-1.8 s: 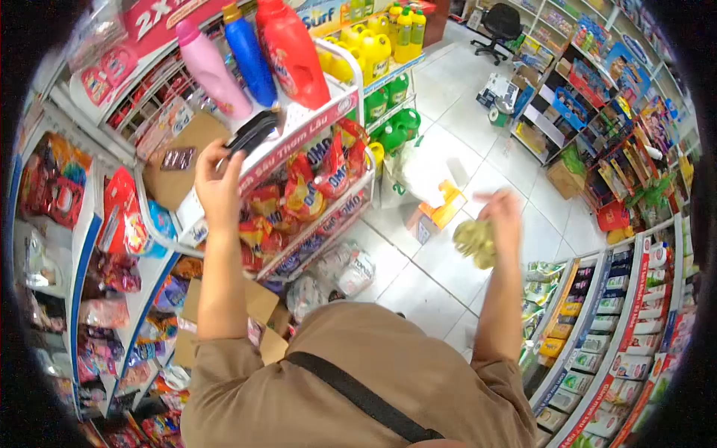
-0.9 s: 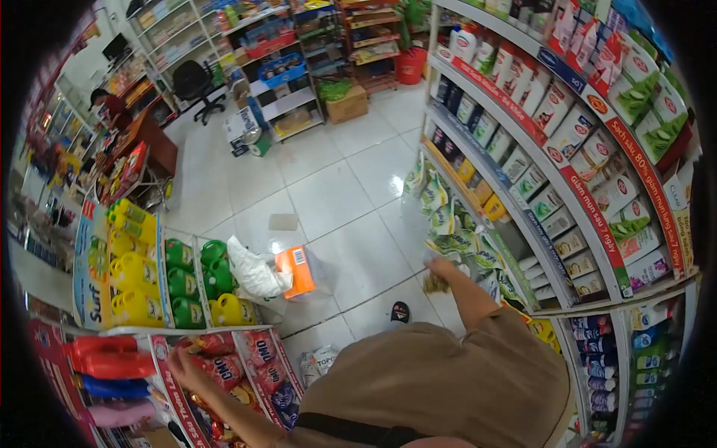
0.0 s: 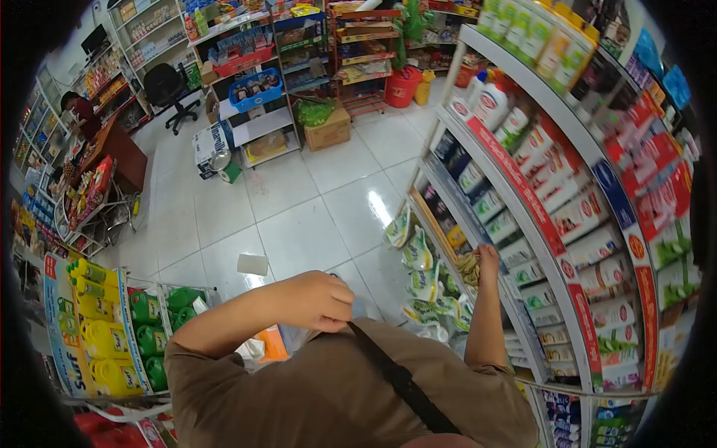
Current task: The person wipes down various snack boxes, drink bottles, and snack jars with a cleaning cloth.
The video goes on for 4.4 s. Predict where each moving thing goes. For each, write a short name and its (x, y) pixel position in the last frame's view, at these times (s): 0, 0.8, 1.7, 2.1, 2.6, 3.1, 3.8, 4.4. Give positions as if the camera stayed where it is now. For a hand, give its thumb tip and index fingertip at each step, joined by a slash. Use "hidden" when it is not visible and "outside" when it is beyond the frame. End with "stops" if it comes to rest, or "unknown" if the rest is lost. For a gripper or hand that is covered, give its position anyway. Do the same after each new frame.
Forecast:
yellow-green cleaning cloth: (469, 268) (369, 190) (308, 88) (299, 77) (278, 45) (254, 32) (250, 35) (229, 53)
red Pocky box: hidden (234, 49) (234, 49) (234, 49) (233, 49) (259, 44) (262, 49) (239, 63)
left hand: (345, 323)/(333, 317) (269, 128)/(273, 125) (238, 56)/(232, 57) (240, 51)/(232, 49) (234, 44)/(228, 47) (257, 39)/(258, 48) (264, 45)/(259, 51) (244, 62)/(237, 65)
right hand: (481, 244)/(477, 249) (371, 167)/(366, 179) (310, 77)/(302, 88) (304, 68)/(298, 75) (278, 43)/(275, 45) (256, 34)/(248, 30) (249, 36)/(247, 35) (225, 51)/(224, 53)

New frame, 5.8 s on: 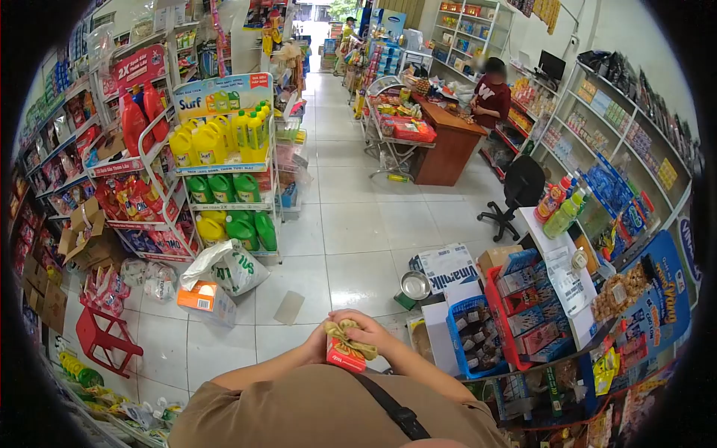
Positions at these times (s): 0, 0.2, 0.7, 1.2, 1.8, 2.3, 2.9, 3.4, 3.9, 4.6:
yellow-green cleaning cloth: (350, 334) (347, 333) (347, 321) (348, 319) (355, 313) (350, 297) (355, 306) (373, 314) (393, 309) (493, 382)
red Pocky box: (346, 351) (349, 354) (357, 344) (362, 323) (372, 326) (366, 330) (363, 333) (365, 302) (370, 311) (486, 316)
left hand: (339, 314)/(358, 325) (334, 315)/(360, 330) (341, 315)/(355, 321) (352, 323)/(353, 312) (353, 328)/(358, 315) (351, 307)/(353, 295) (353, 331)/(354, 291) (355, 331)/(355, 297) (359, 315)/(366, 305) (467, 328)/(469, 310)
right hand: (347, 330)/(336, 323) (343, 328)/(337, 317) (359, 360)/(351, 324) (357, 340)/(364, 308) (360, 337)/(368, 305) (360, 345)/(364, 309) (357, 352)/(354, 312) (362, 330)/(376, 296) (392, 316)/(401, 300) (491, 392)/(497, 380)

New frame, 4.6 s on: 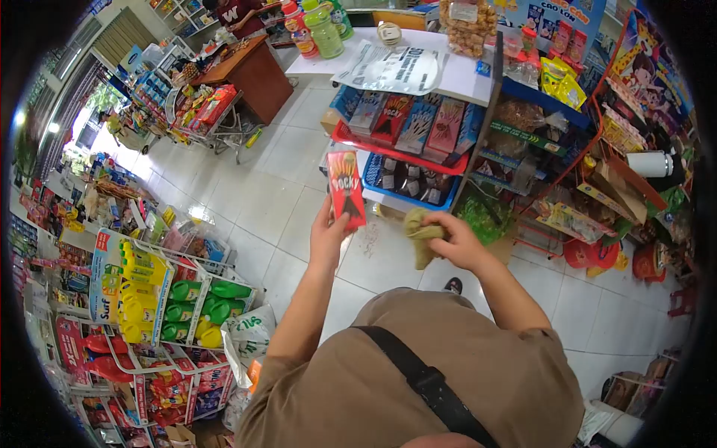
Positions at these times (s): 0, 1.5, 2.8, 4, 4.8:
yellow-green cleaning cloth: (422, 234) (505, 217) (477, 208) (549, 214) (509, 217)
red Pocky box: (346, 188) (390, 117) stops
light blue Pocky box: (366, 112) (359, 116) (482, 190) (509, 234) (468, 241)
left hand: (345, 215)/(335, 197) (361, 120)/(345, 108) (459, 217)/(469, 191) (476, 258)/(496, 241) (433, 233)/(451, 220)
right hand: (431, 244)/(425, 227) (507, 221)/(510, 208) (476, 229)/(478, 217) (532, 234)/(544, 208) (520, 225)/(519, 210)

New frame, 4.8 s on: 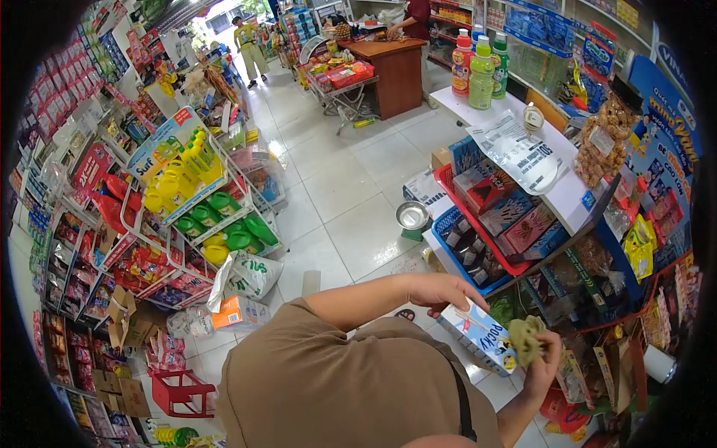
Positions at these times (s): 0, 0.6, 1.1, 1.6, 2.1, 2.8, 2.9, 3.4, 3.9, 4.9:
yellow-green cleaning cloth: (527, 338) (499, 326) (501, 348) (505, 365) (503, 378) (500, 381) (499, 381) (497, 380) (485, 377) (466, 315)
light blue Pocky box: (484, 335) (486, 258) (463, 171) (477, 172) stops
pink Pocky box: (528, 228) (528, 228) (528, 228) (528, 228) (529, 216) (522, 212) (523, 212) (524, 207) (523, 212) (521, 220)
red Pocky box: hidden hidden hidden hidden (537, 234) (537, 234) (537, 234) (537, 225) (489, 187) (487, 192)
left hand: (464, 312)/(484, 310) (454, 245)/(464, 239) (449, 178)/(449, 166) (479, 182)/(472, 164) (520, 235)/(524, 212) (513, 252)/(520, 227) (514, 251)/(522, 228) (530, 235)/(535, 221) (474, 202)/(484, 194) (514, 243)/(520, 233)
right hand: (530, 350)/(538, 338) (500, 340)/(504, 327) (502, 358)/(509, 347) (504, 374)/(511, 366) (500, 388)/(508, 379) (497, 390)/(505, 382) (496, 391)/(504, 383) (494, 389)/(503, 381) (488, 383)/(494, 376) (467, 321)/(472, 312)

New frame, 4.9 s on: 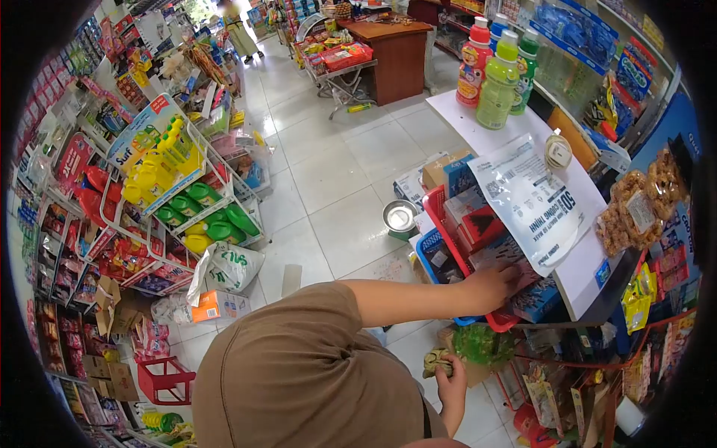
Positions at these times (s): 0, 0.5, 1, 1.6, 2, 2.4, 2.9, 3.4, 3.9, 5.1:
yellow-green cleaning cloth: (438, 363) (494, 416) (518, 417) (516, 426) (527, 392) (531, 376) (637, 379) hidden hidden (615, 429)
pink Pocky box: (519, 272) (539, 305) (532, 310) (533, 315) hidden hidden hidden hidden hidden hidden
lime green drink bottle: (497, 85) (497, 85) (497, 85) (497, 85) (498, 88) (508, 75) (587, 369) (629, 407) hidden (634, 406)
left hand: (505, 300)/(514, 288) (527, 336)/(534, 314) (530, 339)/(525, 307) (500, 262)/(473, 229) (530, 106)/(495, 73) (537, 96)/(515, 72) (582, 400)/(607, 366) unknown
right hand: (437, 369)/(445, 360) (495, 423)/(499, 416) (518, 428)/(522, 422) (518, 432)/(520, 429) (526, 400)/(526, 398) (528, 383)/(530, 380) (598, 426)/(626, 410) unknown

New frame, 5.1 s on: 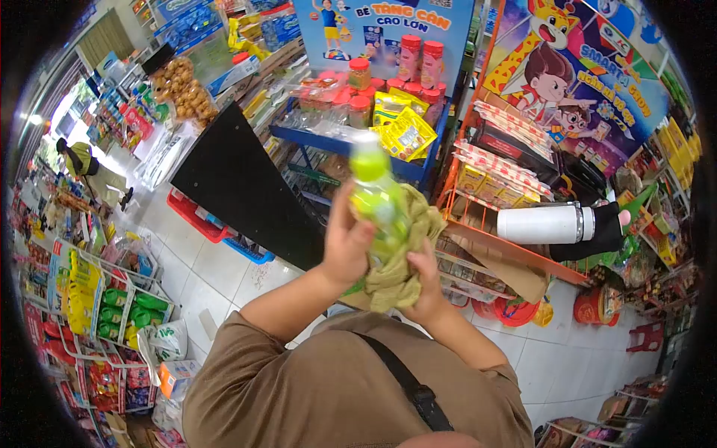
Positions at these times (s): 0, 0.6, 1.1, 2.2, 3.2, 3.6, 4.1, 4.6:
yellow-green cleaning cloth: (403, 252) (427, 247) (371, 240) (324, 217) (318, 186) (277, 201) (364, 261) (384, 243)
lime green drink bottle: (379, 204) (427, 274) (377, 269) (136, 126) stops
pink-red drink bottle: (137, 121) (137, 121) (137, 121) (137, 121) (62, 165) (188, 215) (361, 301) (373, 273)
left hand: (369, 224)/(359, 177) (417, 305)/(427, 249) (359, 309)/(347, 244) (136, 122)/(130, 122) (62, 162)/(62, 161) (181, 238)/(182, 209) (344, 306)/(381, 290) (391, 297)/(369, 274)
right hand: (378, 290)/(406, 252) (442, 257)/(425, 242) (373, 239)/(362, 237) (325, 205)/(327, 204) (321, 175)/(316, 177) (270, 198)/(276, 167) (361, 248)/(344, 243) (382, 243)/(378, 225)

